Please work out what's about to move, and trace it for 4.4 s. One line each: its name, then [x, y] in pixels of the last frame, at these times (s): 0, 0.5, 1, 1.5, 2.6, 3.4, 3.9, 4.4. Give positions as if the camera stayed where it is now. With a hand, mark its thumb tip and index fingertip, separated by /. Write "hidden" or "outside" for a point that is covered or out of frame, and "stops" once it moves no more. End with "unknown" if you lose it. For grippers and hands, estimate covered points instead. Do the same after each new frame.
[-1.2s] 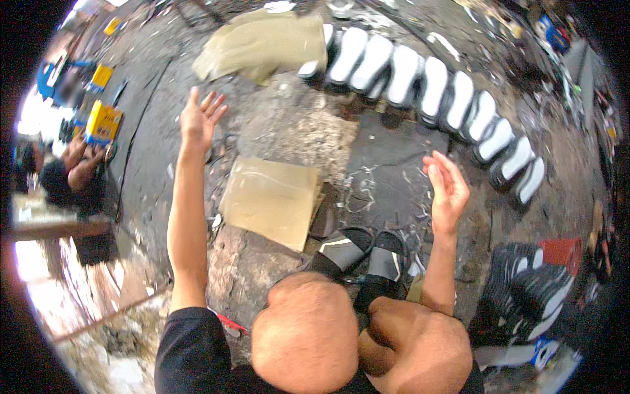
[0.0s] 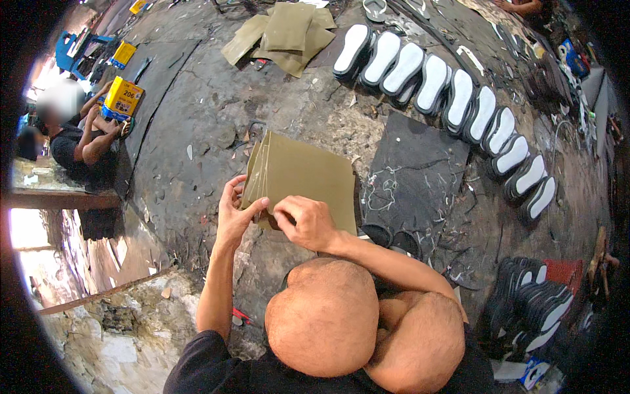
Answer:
stack of tan sheets: [295, 189] [286, 184] [297, 187] [373, 177] stops
tan sheet with white back: [307, 180] [337, 176] [417, 202] [459, 157] [434, 137] [445, 167] [484, 168] [484, 168]
black sole with white insert: [529, 176] [529, 176] [529, 176] [529, 176] [532, 173] [545, 170] [437, 180] [451, 195]
black sole with white insert: hidden hidden hidden hidden hidden [546, 179] [410, 179] [396, 181]
left hand: [267, 201]/[248, 177] [260, 206]/[243, 185] [255, 181]/[246, 167] [390, 187]/[411, 180] [390, 121]/[391, 122] [385, 210]/[392, 205] [422, 209]/[417, 185] [385, 192]/[398, 188]
right hand: [282, 212]/[283, 208] [374, 188]/[372, 187] [447, 242]/[446, 240] [469, 222]/[467, 217] [517, 179]/[534, 189] [531, 168]/[530, 176] [410, 219]/[428, 201] [436, 222]/[434, 206]

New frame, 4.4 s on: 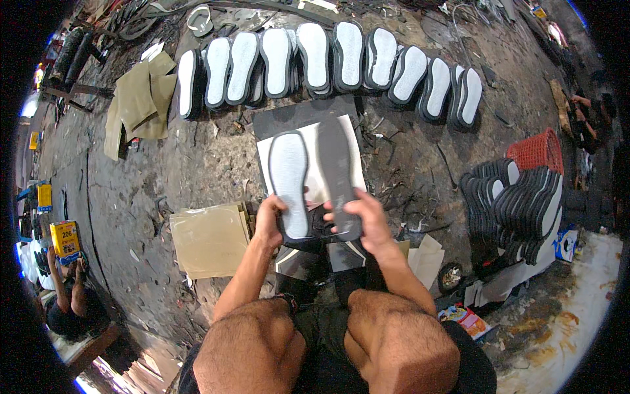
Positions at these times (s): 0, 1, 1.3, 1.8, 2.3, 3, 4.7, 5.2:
tan sheet with white back: [311, 158] [313, 148] [306, 149] [310, 156] [310, 156] [310, 156] [308, 163] [330, 176]
black sole with white insert: [337, 177] [435, 129] [428, 133] [317, 184] [318, 189] [317, 190] [321, 195] [327, 199]
black sole with white insert: [290, 184] [431, 188] stops
left hand: [283, 204]/[299, 188] [291, 155]/[302, 148] [291, 149]/[301, 142] [272, 194]/[267, 188] [281, 204]/[271, 197] [278, 206]/[270, 199] [334, 210]/[334, 167] [313, 212]/[332, 170]
right hand: [347, 206]/[341, 186] [466, 172]/[479, 157] [465, 174]/[478, 162] [360, 175]/[363, 164] [360, 176]/[362, 166] [357, 178]/[359, 168] [371, 181]/[365, 175] [371, 182]/[367, 158]

